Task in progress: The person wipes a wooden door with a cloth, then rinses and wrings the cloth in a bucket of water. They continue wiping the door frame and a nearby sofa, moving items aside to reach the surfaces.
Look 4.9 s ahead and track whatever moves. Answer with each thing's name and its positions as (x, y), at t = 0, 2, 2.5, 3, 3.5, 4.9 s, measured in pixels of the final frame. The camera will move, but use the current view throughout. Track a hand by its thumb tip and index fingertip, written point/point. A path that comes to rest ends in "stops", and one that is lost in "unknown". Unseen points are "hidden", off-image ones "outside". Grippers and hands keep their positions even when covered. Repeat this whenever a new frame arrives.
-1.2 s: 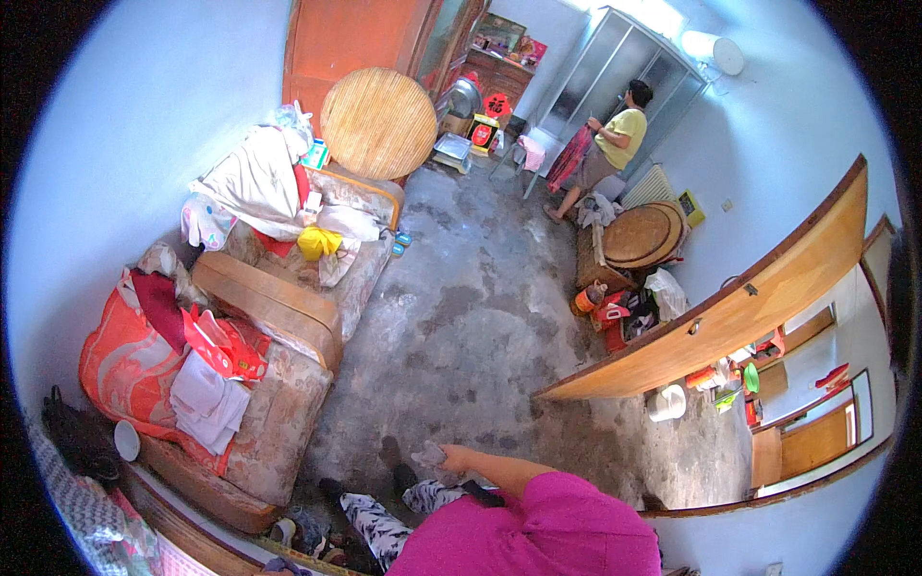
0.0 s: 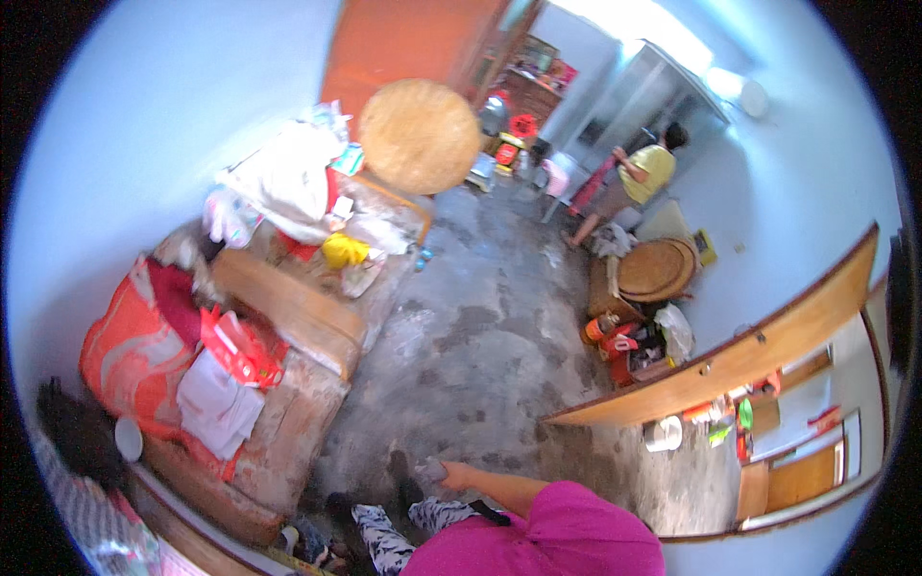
gray cleaning cloth: (429, 471) (375, 477) (152, 433) (277, 534) (155, 435) (288, 521)
bunch of purple and beige socks: hidden (174, 503) (205, 536) stops
left hand: (284, 564)/(256, 569) (196, 516)/(175, 507) (230, 543)/(208, 545) (228, 542)/(205, 543) (230, 544)/(206, 545) (223, 541)/(199, 542)
right hand: (438, 484)/(435, 469) (377, 479)/(376, 470) (163, 438)/(151, 422) (287, 531)/(277, 538) (161, 439)/(147, 417) (299, 521)/(290, 526)

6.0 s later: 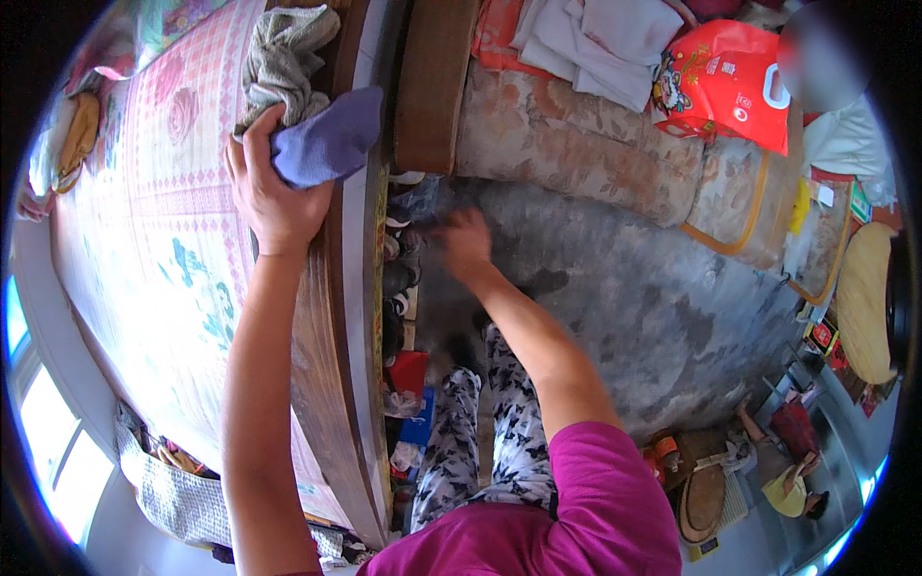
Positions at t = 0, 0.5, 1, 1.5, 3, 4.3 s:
gray cleaning cloth: (436, 213) (423, 121) (753, 261) (761, 134) (760, 26) (764, 50)
bunch of purple and beige socks: (305, 109) (298, 110) (278, 131) (263, 150) (232, 187) (548, 356)
left hand: (327, 149)/(284, 105) (307, 154)/(261, 115) (276, 170)/(236, 136) (270, 188)/(220, 155) (229, 217)/(192, 186) (548, 384)/(519, 356)
right hand: (442, 246)/(433, 238) (407, 175)/(391, 160) (733, 284)/(759, 269) (751, 153)/(767, 126) (762, 33)/(768, 30) (766, 52)/(776, 39)

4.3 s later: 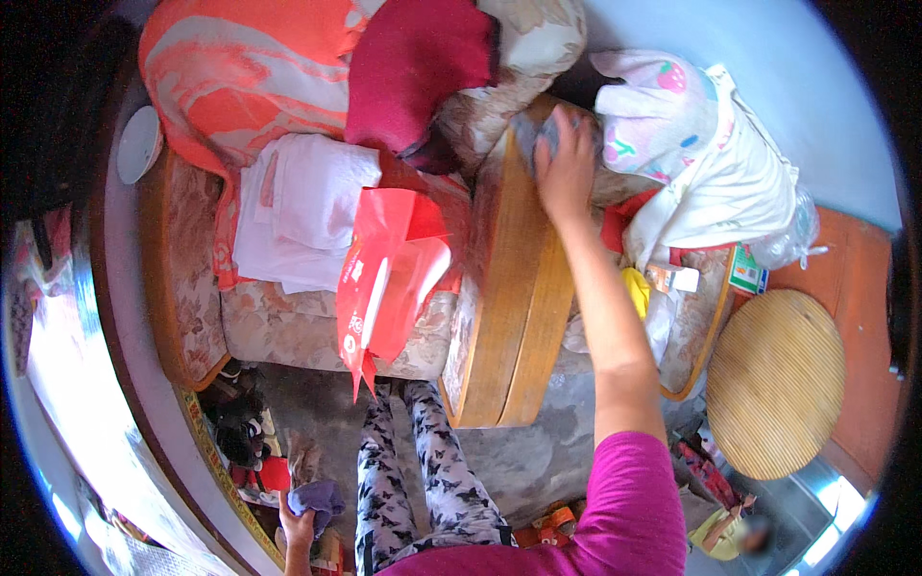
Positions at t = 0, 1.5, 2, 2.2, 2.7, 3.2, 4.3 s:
gray cleaning cloth: (539, 140) (522, 270) (519, 318) (524, 207) (479, 409) (463, 369) (480, 384)
bunch of purple and beige socks: (313, 490) (323, 491) (324, 495) (319, 500) (324, 493) (329, 500) (424, 438)
left hand: (309, 509)/(291, 489) (322, 511)/(305, 492) (323, 513)/(307, 497) (320, 516)/(303, 500) (324, 508)/(312, 494) (327, 511)/(314, 499) (413, 454)/(411, 429)
right hand: (543, 140)/(563, 110) (530, 294)/(535, 274) (549, 309)/(549, 286) (531, 222)/(547, 202) (496, 408)/(481, 404) (476, 374)/(476, 368) (493, 386)/(505, 377)

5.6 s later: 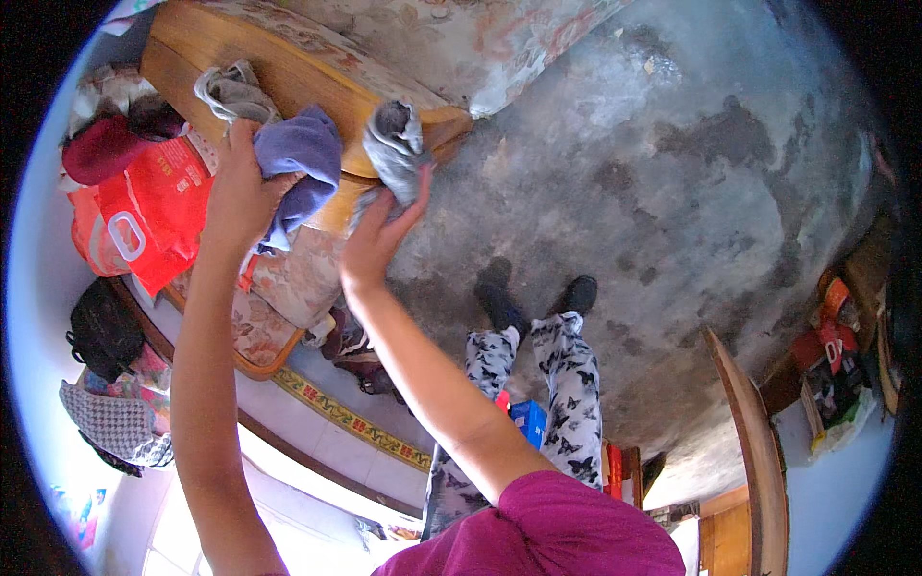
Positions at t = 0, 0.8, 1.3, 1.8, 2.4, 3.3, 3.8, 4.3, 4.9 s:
gray cleaning cloth: (393, 151) (453, 149) (386, 255) (455, 199) (466, 184) (515, 134) (469, 178) (505, 145) (471, 181)
bunch of purple and beige socks: (281, 144) (291, 133) (264, 110) (267, 122) (285, 147) (268, 138) (285, 175) (308, 173) (308, 168)
left hand: (296, 168)/(260, 128) (293, 140)/(232, 128) (255, 119)/(203, 114) (263, 126)/(207, 122) (297, 154)/(205, 143) (274, 142)/(227, 120) (292, 169)/(248, 147) (293, 163)/(241, 161) (298, 172)/(217, 163)
right hand: (385, 188)/(423, 172) (424, 194)/(443, 163) (385, 265)/(392, 253) (466, 205)/(454, 190) (459, 190)/(471, 183) (525, 126)/(529, 123) (458, 191)/(463, 179) (499, 152)/(517, 136) (463, 187)/(459, 176)

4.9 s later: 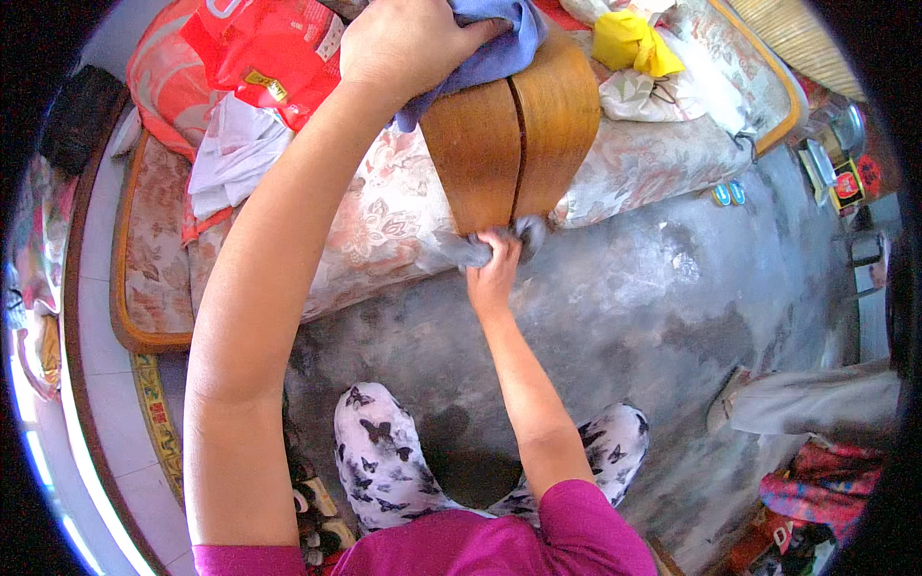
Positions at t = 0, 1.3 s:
gray cleaning cloth: (487, 246) (462, 139)
bunch of purple and beige socks: (483, 40) (414, 44)
left hand: (491, 26)/outside (403, 42)/(373, 3)
right hand: (472, 255)/(483, 230) (467, 142)/(502, 111)

